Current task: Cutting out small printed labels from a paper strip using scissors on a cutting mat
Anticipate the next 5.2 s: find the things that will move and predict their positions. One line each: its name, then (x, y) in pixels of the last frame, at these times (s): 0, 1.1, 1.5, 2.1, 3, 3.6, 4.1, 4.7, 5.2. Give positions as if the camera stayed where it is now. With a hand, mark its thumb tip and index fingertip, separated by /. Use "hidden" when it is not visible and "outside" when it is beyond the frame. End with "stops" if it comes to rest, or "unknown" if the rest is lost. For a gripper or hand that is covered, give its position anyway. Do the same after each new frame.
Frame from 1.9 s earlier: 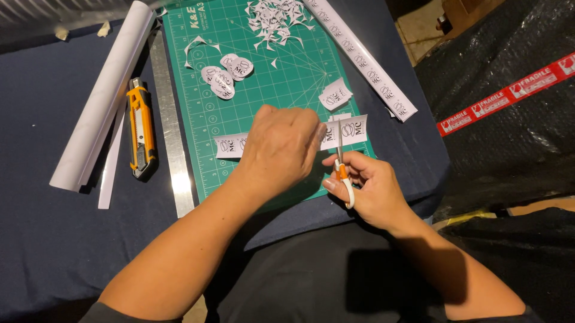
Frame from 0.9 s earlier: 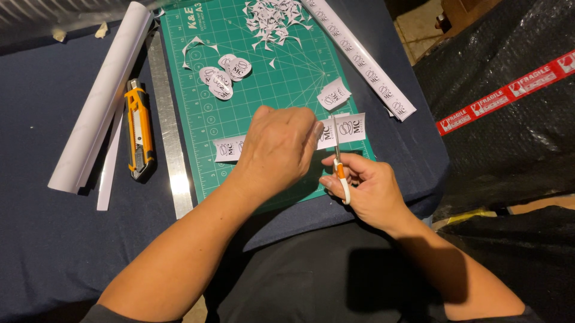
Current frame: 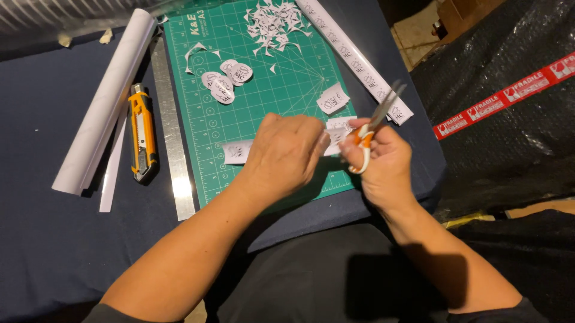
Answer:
orange and white scissors: (368, 135) (341, 171) (340, 170) (344, 168) (346, 172) (338, 171) (338, 170) (337, 169) (335, 185)
printed label strip: (292, 146) (301, 140) (301, 140) (289, 142) (320, 134) (321, 138) (321, 138) (319, 138) (334, 164)
left hand: (326, 137)/(316, 142) (316, 130)/(309, 142) (315, 128)/(310, 141) (315, 128)/(310, 139) (315, 129)/(307, 136) (312, 130)/(309, 142) (313, 130)/(309, 140) (315, 129)/(309, 140) (337, 152)/(329, 164)
right hand: (339, 143)/(350, 122) (324, 186)/(325, 170) (324, 184)/(325, 169) (324, 181)/(328, 162) (326, 187)/(328, 166) (322, 187)/(323, 168) (323, 184)/(324, 169) (323, 181)/(324, 168) (319, 181)/(326, 169)

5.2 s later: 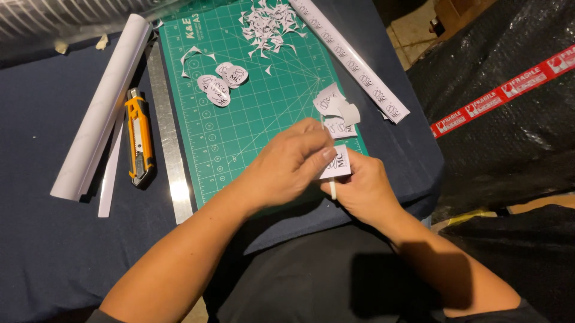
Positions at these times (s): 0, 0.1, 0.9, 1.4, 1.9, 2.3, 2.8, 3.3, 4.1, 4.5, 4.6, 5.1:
orange and white scissors: (332, 184) (331, 186) (332, 172) (364, 136) (343, 174) (334, 172) (332, 174) (330, 175) (329, 175) (330, 176) (333, 173) (377, 127)
printed label strip: (331, 162) (330, 163) (315, 137) (330, 145) (318, 127) (320, 141) (319, 140) (319, 140) (319, 140) (316, 144) (317, 144) (329, 137)
left hand: (332, 150)/(326, 162) (330, 148)/(326, 161) (310, 123)/(313, 135) (324, 142)/(322, 139) (307, 127)/(297, 132) (310, 132)/(306, 143) (309, 130)/(311, 139) (310, 130)/(310, 138) (309, 130)/(314, 138) (310, 130)/(315, 138) (311, 130)/(317, 139) (316, 141)/(325, 131)
right hand: (317, 180)/(323, 168) (313, 179)/(321, 169) (331, 180)/(321, 160) (342, 148)/(353, 128) (334, 191)/(332, 166) (325, 190)/(321, 166) (322, 190)/(318, 167) (321, 191)/(318, 167) (320, 192)/(319, 167) (320, 191)/(319, 168) (321, 188)/(322, 167) (352, 137)/(364, 118)

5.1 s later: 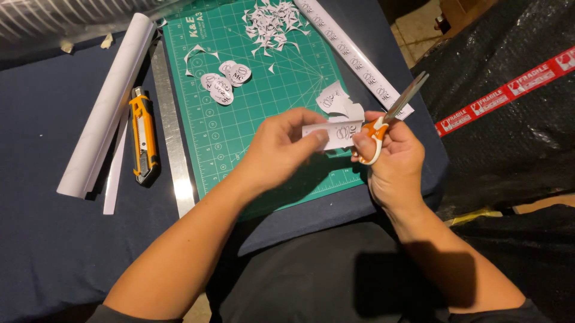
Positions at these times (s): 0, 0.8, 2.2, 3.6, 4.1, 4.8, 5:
orange and white scissors: (380, 126) (335, 167) (332, 165) (449, 132) stops
left hand: (319, 139)/(327, 129) (319, 131)/(323, 130) (317, 131)/(322, 130) (360, 102)/(357, 95) (378, 92)/(366, 95) (394, 119)/(385, 110) (385, 122)/(379, 110)
right hand: (355, 135)/(367, 116) (322, 181)/(322, 158) (321, 180)/(322, 160) (434, 133)/(431, 123) (445, 132)/(440, 120) stops

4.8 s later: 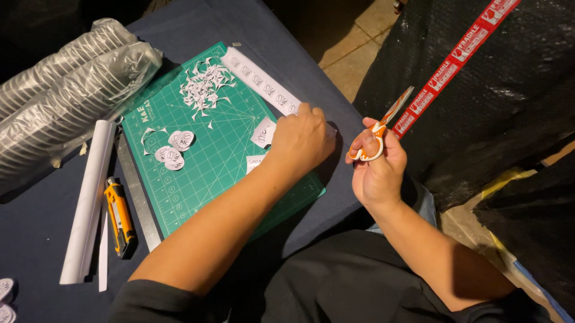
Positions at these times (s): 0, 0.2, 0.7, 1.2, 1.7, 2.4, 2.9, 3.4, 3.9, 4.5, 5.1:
orange and white scissors: (379, 128) (378, 128) (373, 127) (350, 128) (323, 147) (288, 199) (277, 199) stops
printed label strip: (279, 96) (280, 93) (284, 91) (265, 56) (180, 165) (189, 196) (206, 197) stops
left hand: (331, 132)/(320, 126) (324, 136)/(315, 128) (317, 142)/(307, 139) (326, 153)/(312, 152) (272, 167)/(269, 149) (228, 164)/(219, 177) (226, 171)/(228, 185) stops
right hand: (366, 132)/(365, 121) (365, 132)/(365, 121) (357, 133)/(360, 122) (326, 147)/(336, 120) (300, 168)/(308, 142) (278, 217)/(277, 198) (270, 216)/(267, 197) stops

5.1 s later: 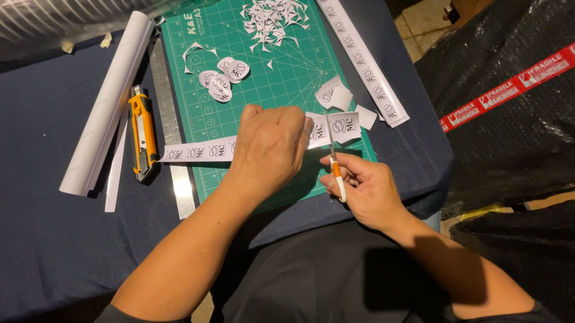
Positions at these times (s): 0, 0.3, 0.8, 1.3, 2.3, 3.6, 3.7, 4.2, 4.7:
orange and white scissors: (335, 165) (335, 165) (363, 131) (345, 165) (335, 164) (372, 128) (374, 125) (336, 168) (334, 167)
printed label strip: (261, 143) (246, 145) (258, 149) (268, 135) (273, 139) (280, 146) stops
left hand: (307, 118)/(298, 137) (306, 120)/(297, 138) (313, 131)/(305, 141) (298, 116)/(289, 127) (302, 122)/(295, 137) (309, 131)/(303, 139) (302, 129)/(300, 137) stops
right hand: (323, 180)/(323, 160) (324, 180)/(324, 162) (338, 144)/(348, 121) (333, 180)/(331, 161) (322, 178)/(321, 162) (347, 140)/(357, 119) (350, 135)/(360, 116) (323, 182)/(321, 166) (322, 181)/(320, 166)

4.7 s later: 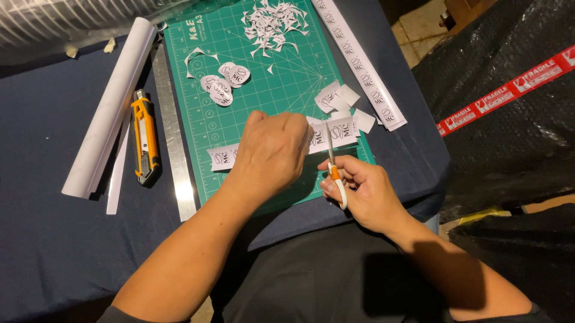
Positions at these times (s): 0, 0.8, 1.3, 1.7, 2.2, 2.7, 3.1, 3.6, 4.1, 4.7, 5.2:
orange and white scissors: (333, 170) (333, 169) (350, 148) (369, 138) (336, 171) (335, 169) (334, 168) (334, 168) (357, 139) (340, 172) (332, 170)
printed label strip: (282, 144) (272, 146) (275, 153) (293, 140) (292, 141) (292, 142) (292, 142) (279, 143) (293, 153) (307, 135) (310, 140)
left hand: (304, 129)/(301, 141) (302, 127)/(298, 140) (315, 140)/(306, 147) (301, 129)/(298, 136) (302, 129)/(298, 138) (302, 128)/(300, 138) (301, 127)/(299, 136) (301, 127)/(299, 136) (316, 142)/(309, 146) (298, 127)/(295, 136) (302, 130)/(300, 140)
right hand: (321, 183)/(320, 169) (320, 184)/(320, 170) (330, 163)/(336, 143) (354, 148)/(353, 139) (323, 186)/(321, 170) (323, 183)/(320, 170) (322, 183)/(320, 170) (322, 183)/(322, 169) (336, 151)/(344, 131) (329, 184)/(325, 168) (322, 185)/(318, 171)

